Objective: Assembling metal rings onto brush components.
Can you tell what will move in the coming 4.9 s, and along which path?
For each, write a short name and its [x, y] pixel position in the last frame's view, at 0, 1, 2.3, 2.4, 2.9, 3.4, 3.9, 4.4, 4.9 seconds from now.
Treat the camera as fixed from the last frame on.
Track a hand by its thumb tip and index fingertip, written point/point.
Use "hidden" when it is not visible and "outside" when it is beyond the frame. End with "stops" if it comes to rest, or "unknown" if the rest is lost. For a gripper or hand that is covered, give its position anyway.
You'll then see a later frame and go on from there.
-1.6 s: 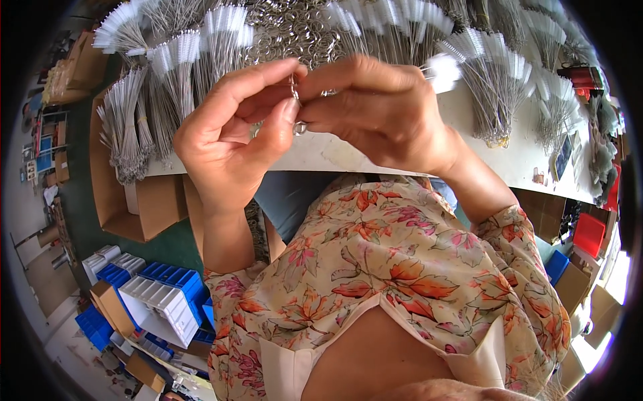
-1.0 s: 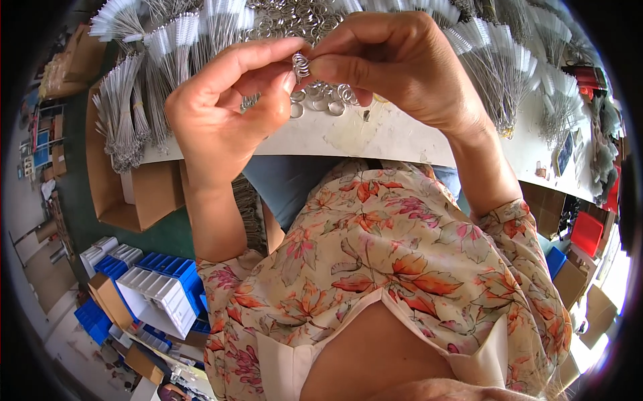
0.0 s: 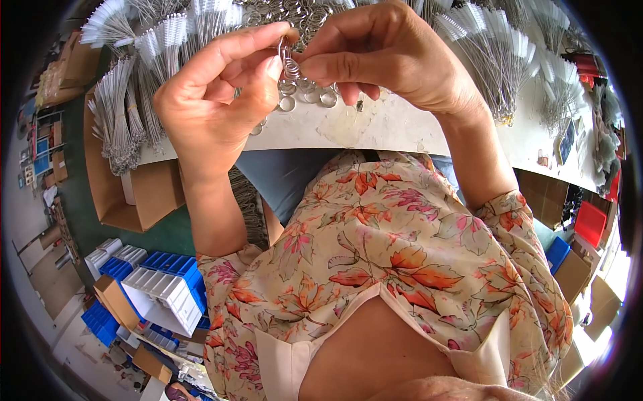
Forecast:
metal split ring: [285, 51] hidden [308, 131] [308, 131] [308, 131] hidden hidden hidden [318, 125]
bunch of white-tipped wire brushes: [295, 70] [400, 112] [400, 112] [400, 112] [400, 112] [400, 112] [400, 112] [395, 112] [391, 112]
small bunch of white-tipped wire brushes: hidden hidden [102, 90] [97, 89] [182, 30] outside [438, 54] [385, 107] [508, 158]
left hand: [272, 62]/[273, 28] [148, 50]/[151, 51] [114, 105]/[114, 104] [112, 100]/[112, 94] [173, 33]/[193, 30] [438, 15]/[450, 4] [394, 80]/[407, 55] [377, 116]/[367, 90] [320, 127]/[310, 128]
right hand: [313, 62]/[308, 70] [417, 22]/[430, 25] [557, 22]/[550, 26] unknown

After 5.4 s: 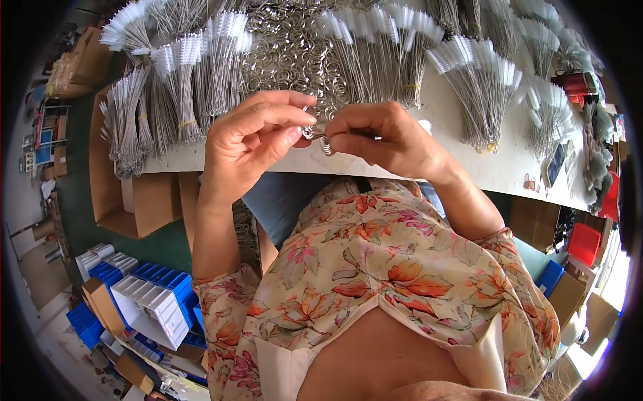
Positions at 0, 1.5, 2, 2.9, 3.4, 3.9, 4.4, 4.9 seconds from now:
metal split ring: [307, 124] [330, 61] [305, 73] [127, 189] hidden hidden hidden hidden
bunch of white-tipped wire brushes: [318, 133] [368, 111] [308, 118] [128, 316] [217, 245] [230, 260] [220, 260] hidden
small bunch of white-tipped wire brushes: [330, 146] [426, 120] [327, 136] [132, 296] [212, 245] [229, 257] [220, 257] hidden
left hand: [297, 130]/[308, 118] [305, 71]/[329, 30] [294, 76]/[300, 69] [106, 212]/[121, 195] [256, 213]/[258, 213] [263, 236]/[263, 234] [229, 178]/[228, 175] [142, 42]/[143, 35]
right hand: [335, 143]/[329, 142] [355, 86]/[349, 72] [331, 78]/[327, 79] [197, 158]/[198, 148] [249, 172]/[249, 170] [249, 173]/[248, 171] [253, 173]/[247, 171] [314, 71]/[310, 62]

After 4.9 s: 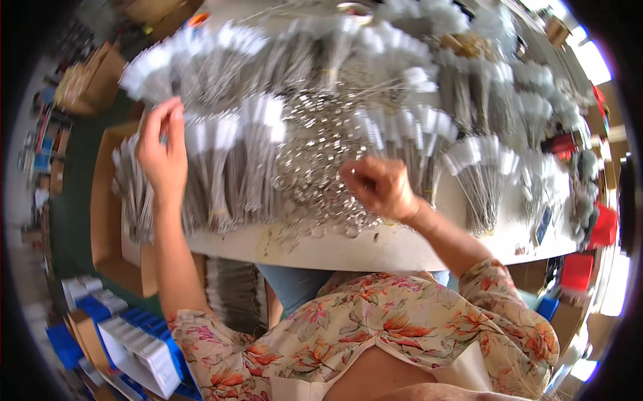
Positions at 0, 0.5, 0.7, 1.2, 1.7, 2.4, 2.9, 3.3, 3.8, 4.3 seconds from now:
bunch of assorted white wire brushes: hidden [184, 54] [196, 17] [255, 47] [300, 46] [277, 165] [355, 114] [373, 165] [488, 218] [407, 267]
left hand: [175, 111]/[176, 101] [197, 62]/[191, 64] [199, 31]/[201, 36] [261, 57]/[256, 62] [304, 73]/[308, 71] [273, 182]/[287, 183] [360, 144]/[368, 143] [395, 148]/[395, 140] [397, 236]/[403, 228] [387, 259]/[393, 253]
right hand: [350, 179]/[348, 171] [405, 77]/[401, 80] [400, 78]/[399, 80] [462, 40]/[459, 38] [456, 70]/[458, 71] [495, 83]/[499, 82] [534, 63]/[521, 65] [447, 149]/[425, 133] [456, 220]/[454, 220] [402, 258]/[397, 264]

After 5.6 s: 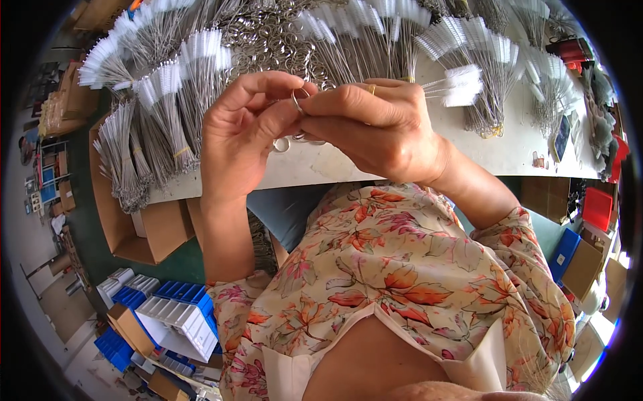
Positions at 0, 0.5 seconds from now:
bunch of assorted white wire brushes: [427, 90] [287, 105]
metal split ring: [301, 100] [281, 103]
left hand: [286, 98]/[294, 79] [281, 121]/[259, 87]
right hand: [326, 131]/[314, 122] [299, 99]/[290, 110]

